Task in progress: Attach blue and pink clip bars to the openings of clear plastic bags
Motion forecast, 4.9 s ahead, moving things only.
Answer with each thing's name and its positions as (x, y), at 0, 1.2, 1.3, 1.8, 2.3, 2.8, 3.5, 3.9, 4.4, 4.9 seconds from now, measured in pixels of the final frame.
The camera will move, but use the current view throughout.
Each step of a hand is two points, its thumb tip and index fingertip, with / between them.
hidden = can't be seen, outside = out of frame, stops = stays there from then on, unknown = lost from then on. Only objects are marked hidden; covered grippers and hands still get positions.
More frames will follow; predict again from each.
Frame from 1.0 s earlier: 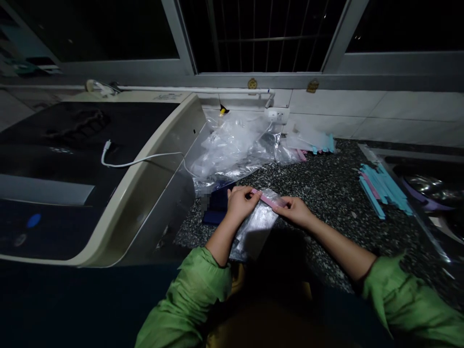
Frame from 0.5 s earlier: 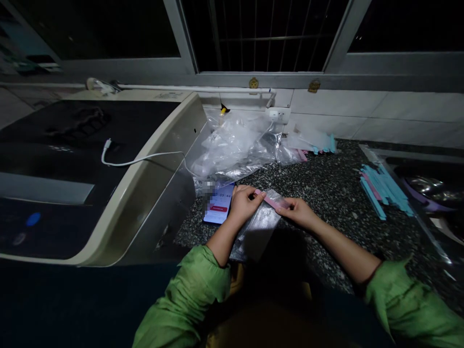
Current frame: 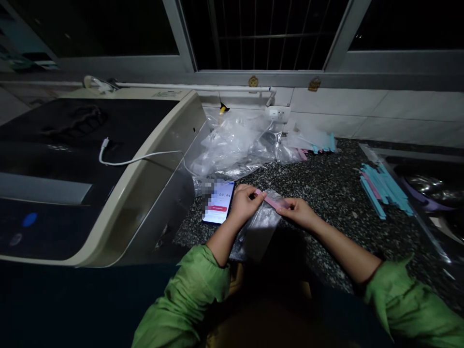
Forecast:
pink clip bar: (272, 201) (275, 200) (277, 199) (288, 190) (297, 182) (299, 181) (279, 197) (273, 187) (269, 182) (272, 188)
clear plastic bag: (262, 225) (265, 226) (271, 224) (280, 210) (286, 203) (288, 201) (277, 222) (276, 210) (274, 201) (276, 211)
left hand: (265, 193)/(260, 198) (265, 192)/(261, 197) (267, 193)/(264, 197) (276, 203)/(270, 212) (281, 207)/(269, 215) (282, 209)/(270, 216) (274, 197)/(272, 198) (266, 190)/(265, 192) (262, 186)/(261, 188) (266, 190)/(264, 195)
right hand: (275, 210)/(280, 212) (277, 207)/(276, 206) (280, 205)/(278, 203) (291, 196)/(287, 194) (301, 190)/(298, 189) (303, 190)/(299, 187) (285, 202)/(280, 198) (282, 205)/(288, 209) (285, 216)/(291, 218) (293, 196)/(293, 184)

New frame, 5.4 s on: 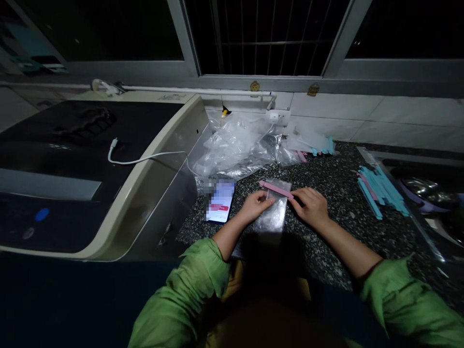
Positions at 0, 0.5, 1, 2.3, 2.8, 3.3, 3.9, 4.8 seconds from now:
pink clip bar: (276, 189) (300, 171) (321, 152) (321, 141) (325, 143) stops
clear plastic bag: (273, 210) (290, 186) (306, 159) (307, 141) (310, 137) stops
clear plastic bag: hidden hidden hidden hidden hidden (247, 154) (261, 153) (287, 199)
left hand: (277, 200)/(273, 200) (289, 190)/(288, 187) (293, 168)/(289, 160) (301, 154)/(304, 149) (283, 163)/(284, 161) (248, 175)/(235, 162) (252, 168)/(244, 157) (273, 191)/(276, 193)
right hand: (290, 197)/(289, 195) (307, 181)/(308, 181) (323, 163)/(324, 163) (323, 148)/(326, 151) (303, 150)/(304, 153) (246, 157)/(243, 156) (271, 154)/(269, 156) (300, 196)/(299, 200)

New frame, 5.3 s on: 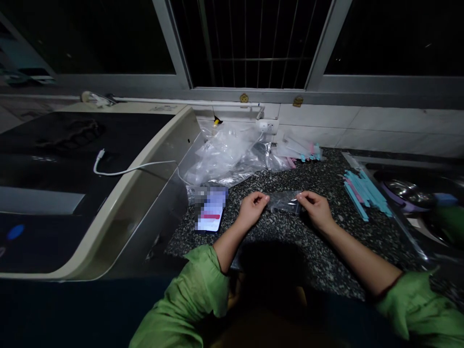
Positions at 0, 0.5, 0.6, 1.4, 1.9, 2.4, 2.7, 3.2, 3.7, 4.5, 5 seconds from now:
clear plastic bag: (283, 201) (285, 198) (284, 198) (281, 192) (275, 191) (274, 194) (275, 194) (277, 197) (270, 206) (279, 211) (277, 218)
left hand: (268, 198)/(268, 202) (277, 205)/(272, 211) (275, 203)/(271, 208) (274, 203)/(272, 201) (247, 199)/(245, 189) (265, 203)/(263, 204) (263, 203)/(263, 205) (263, 204)/(263, 208) (262, 201)/(261, 199) (265, 203)/(264, 210) (268, 206)/(267, 210)
right hand: (296, 196)/(296, 199) (298, 194)/(298, 198) (297, 194)/(297, 198) (293, 199)/(296, 205) (286, 198)/(291, 206) (284, 201)/(291, 209) (286, 200)/(294, 209) (290, 196)/(295, 203) (277, 200)/(277, 203) (279, 195)/(281, 198) (273, 200)/(275, 203)

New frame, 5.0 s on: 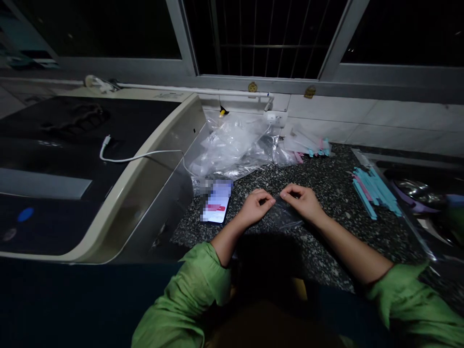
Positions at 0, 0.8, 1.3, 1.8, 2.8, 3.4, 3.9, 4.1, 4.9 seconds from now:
clear plastic bag: (283, 213) (274, 211) (274, 206) (277, 213) stops
left hand: (275, 200)/(273, 204) (269, 194)/(268, 195) (262, 189)/(263, 192) (275, 202)/(275, 204) (271, 197)/(271, 199) stops
right hand: (281, 194)/(282, 198) (281, 202)/(284, 207) (285, 196)/(290, 200) (283, 199)/(287, 202) (281, 202)/(283, 205) stops

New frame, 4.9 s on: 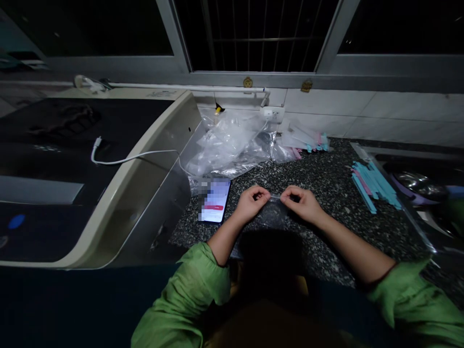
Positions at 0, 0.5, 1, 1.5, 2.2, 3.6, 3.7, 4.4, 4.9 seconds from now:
clear plastic bag: (273, 211) (274, 209) (273, 198) (269, 192) (267, 194) (270, 199) stops
pink clip bar: (362, 182) (362, 182) (362, 182) (362, 182) (358, 180) (285, 182) (278, 182) (270, 191) (271, 194)
left hand: (269, 196)/(269, 197) (276, 203)/(275, 204) (267, 193)/(268, 197) (265, 189)/(263, 194) (264, 191)/(261, 194) (266, 196)/(268, 190) (266, 196)/(269, 191) (268, 189)/(266, 195) (269, 190)/(265, 195)
right hand: (280, 197)/(282, 203) (280, 195)/(282, 200) (278, 197)/(278, 196) (277, 202)/(277, 203) (356, 183)/(359, 183) (292, 187)/(294, 192) (287, 188)/(289, 193) (277, 195)/(279, 197) (274, 198)/(276, 196)

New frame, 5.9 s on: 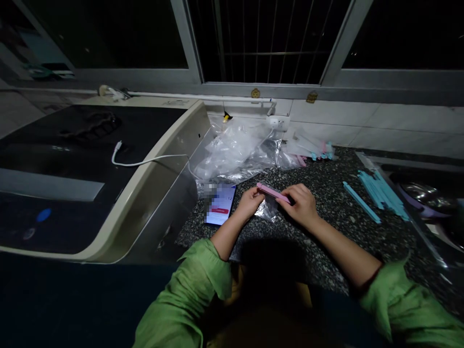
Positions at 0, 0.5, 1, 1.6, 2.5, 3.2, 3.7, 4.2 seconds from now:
left hand: (265, 195)/(268, 192) (266, 196)/(265, 197) (272, 198)/(270, 198) (266, 189)/(264, 200) (261, 187)/(262, 201) stops
right hand: (277, 198)/(281, 197) (275, 200)/(280, 198) (274, 200)/(276, 198) (275, 200)/(276, 197) (275, 200)/(271, 196) (276, 200)/(271, 197) (275, 198)/(271, 196) (279, 196)/(276, 193)

